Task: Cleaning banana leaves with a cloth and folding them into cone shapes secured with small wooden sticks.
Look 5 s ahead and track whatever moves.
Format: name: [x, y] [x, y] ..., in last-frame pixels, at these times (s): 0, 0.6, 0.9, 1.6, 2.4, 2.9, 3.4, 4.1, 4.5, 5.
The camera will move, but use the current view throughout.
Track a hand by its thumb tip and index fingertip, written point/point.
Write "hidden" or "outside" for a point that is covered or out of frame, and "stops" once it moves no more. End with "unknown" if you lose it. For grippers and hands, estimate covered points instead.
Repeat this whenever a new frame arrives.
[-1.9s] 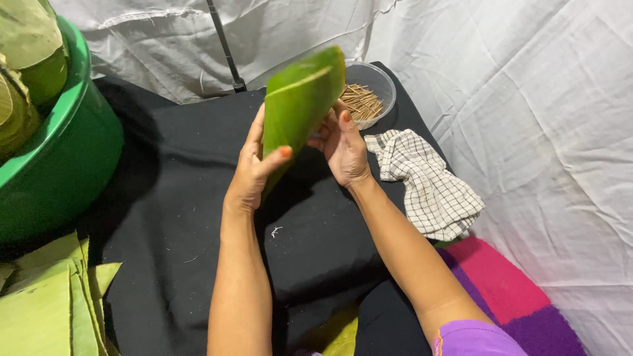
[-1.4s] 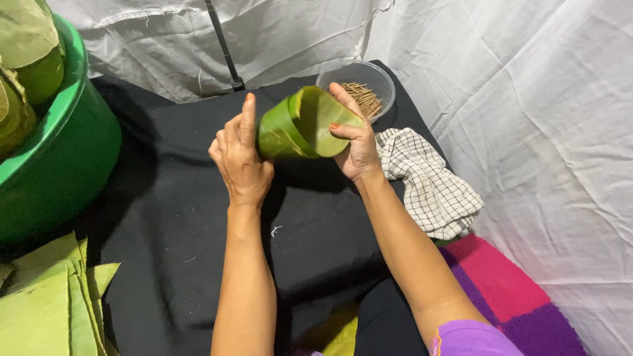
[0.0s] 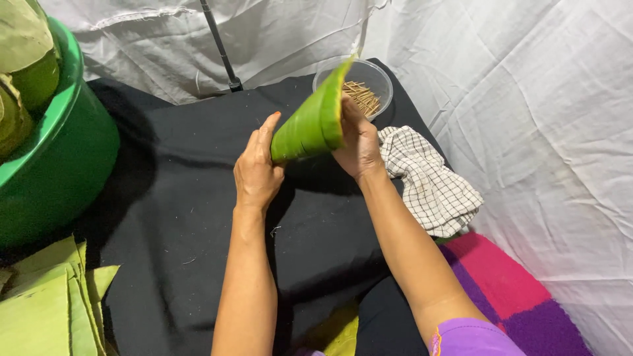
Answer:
rolled banana leaf cone: [312, 126] [333, 134] [309, 145] [229, 129] [263, 194] [238, 266] [229, 310] [214, 293] [131, 311] outside
left hand: [279, 158]/[278, 112] [317, 184]/[317, 150] [294, 166]/[295, 145] [309, 175]/[306, 160] [215, 188]/[238, 169] [181, 258]/[171, 234] [145, 331]/[184, 318] [76, 298]/[128, 254] [25, 297]/[37, 246] outside
right hand: [347, 104]/[334, 92] [365, 103]/[331, 93] [361, 108]/[309, 83] [285, 177]/[279, 131] [330, 225]/[326, 181] [343, 231]/[333, 198] [347, 232]/[335, 211] [327, 300]/[329, 271] [271, 284]/[260, 254] [64, 317]/[64, 275]

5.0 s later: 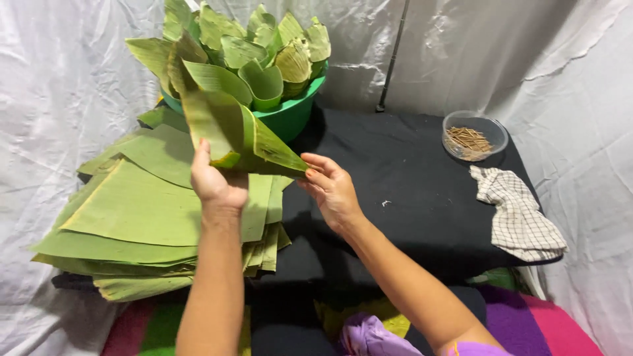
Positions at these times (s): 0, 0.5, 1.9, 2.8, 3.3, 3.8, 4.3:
rolled banana leaf cone: [235, 133] [167, 35] [204, 28] [219, 45] [204, 4] [204, 37] [204, 37]
left hand: [196, 140]/[213, 128] [104, 12]/outside [204, 106]/[211, 106] [200, 105]/[206, 107] [200, 105]/[205, 108] [206, 95]/[184, 68] [204, 125]/[178, 124]
right hand: [305, 169]/[305, 154] [244, 90]/[230, 58] [227, 42]/[227, 33] [248, 57]/[246, 51] [240, 8]/outside [210, 14]/[235, 9] [329, 64]/[328, 73]

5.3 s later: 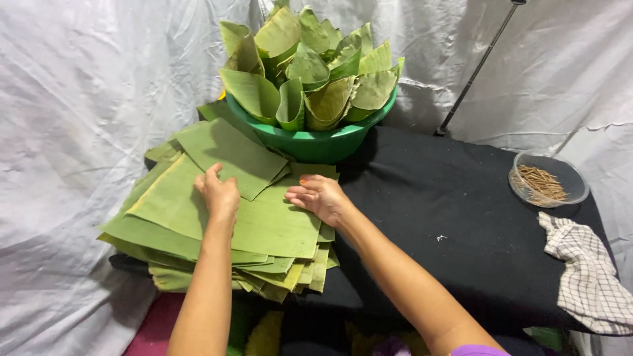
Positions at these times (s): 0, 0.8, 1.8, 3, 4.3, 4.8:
rectangular banana leaf sheet: [235, 216] [231, 219] [287, 255] [478, 231] [472, 238] [459, 238]
white checkered cloth: [587, 275] [587, 275] [587, 275] [587, 275] [427, 231] [527, 259]
left hand: [234, 181]/[220, 166] [223, 233]/[215, 217] [195, 281]/[187, 251] [374, 236]/[388, 224] [389, 225]/[395, 208] [384, 224]/[393, 207]
right hand: [302, 181]/[303, 176] [293, 251]/[280, 243] [357, 251]/[362, 238] [556, 255]/[562, 245] [397, 221]/[397, 195] [520, 235]/[506, 216]

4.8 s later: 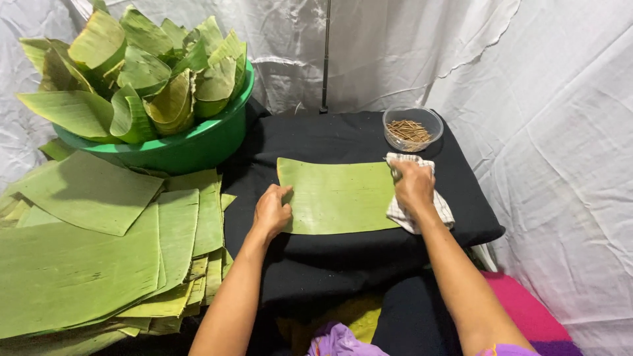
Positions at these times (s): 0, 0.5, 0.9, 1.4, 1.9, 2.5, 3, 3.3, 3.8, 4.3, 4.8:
rectangular banana leaf sheet: [351, 197] [357, 195] [351, 195] [354, 195] [354, 196] [353, 196] [344, 186] [365, 180] [345, 201] [349, 207] [348, 206]
white checkered cloth: [417, 194] [348, 199] [408, 193] [365, 201] [342, 218] [469, 201] [472, 215] [472, 215] [466, 197] [341, 206] [419, 202]
left hand: [287, 208]/[291, 190] [286, 208]/[287, 188] [285, 208]/[286, 187] [286, 210]/[286, 188] [293, 212]/[291, 189] [288, 214]/[284, 189] [280, 190]/[272, 162] [300, 208]/[297, 171] [279, 190]/[269, 170] [285, 216]/[286, 191] [282, 214]/[287, 189]
right hand: [404, 176]/[389, 164] [336, 196]/[315, 176] [393, 178]/[380, 162] [341, 189]/[328, 183] [314, 227]/[301, 200] [446, 184]/[437, 167] [405, 203]/[398, 206] [418, 156]/[407, 144] [447, 188]/[453, 174] [333, 185]/[329, 184] [399, 185]/[383, 170]

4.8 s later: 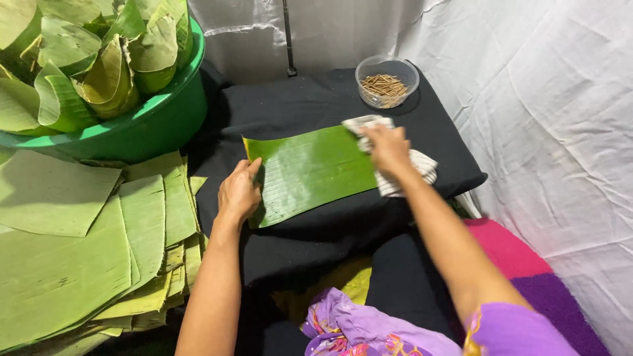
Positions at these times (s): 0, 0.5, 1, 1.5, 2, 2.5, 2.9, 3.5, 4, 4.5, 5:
white checkered cloth: [393, 156] [321, 166] [339, 164] [366, 161] [295, 182] [370, 149] [308, 166] [289, 173] [371, 156] [445, 157] [452, 153]
left hand: [257, 186]/[259, 160] [255, 187]/[262, 161] [254, 186]/[262, 162] [253, 185]/[261, 160] [252, 184]/[260, 162] [251, 185]/[259, 163] [252, 184]/[260, 162] [262, 185]/[256, 168] [262, 185]/[256, 164] [251, 182]/[252, 155] [246, 169]/[248, 154]
right hand: [375, 144]/[358, 131] [297, 165]/[280, 152] [318, 156]/[303, 143] [345, 153]/[336, 136] [278, 169]/[263, 159] [362, 137]/[349, 121] [291, 167]/[279, 149] [274, 166]/[256, 153] [345, 128]/[360, 130] [422, 149]/[408, 136] [377, 140]/[383, 125]

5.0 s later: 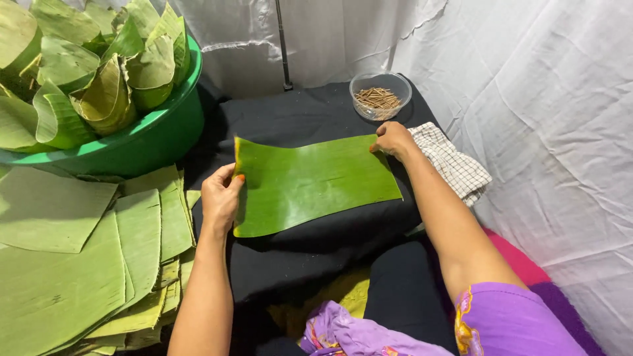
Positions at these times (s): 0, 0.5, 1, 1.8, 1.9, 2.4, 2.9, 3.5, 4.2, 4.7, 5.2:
rectangular banana leaf sheet: [315, 183] [309, 136] [317, 173] [321, 176] [322, 176] [324, 176] [324, 177] [312, 175] [307, 174] [295, 180] [298, 159]
white checkered cloth: [451, 165] [451, 165] [451, 165] [435, 144] [433, 127] [313, 176] [333, 191] [448, 167] [441, 164] stops
left hand: [242, 180]/[244, 165] [230, 158]/[226, 153] [244, 185]/[249, 187] [255, 193]/[255, 175] [254, 194]/[254, 175] [254, 197]/[257, 174] [253, 199]/[256, 175] [242, 182]/[228, 155] [248, 181]/[242, 156] [264, 202]/[264, 173] [279, 190]/[281, 148]
right hand: [372, 151]/[378, 136] [429, 105]/[432, 96] [392, 171]/[397, 144] [422, 139]/[416, 123] [414, 136]/[407, 118] [282, 177]/[273, 154] [319, 190]/[288, 171] [395, 141]/[394, 131] [366, 140]/[350, 132] [319, 169]/[315, 176] [306, 180]/[317, 192]

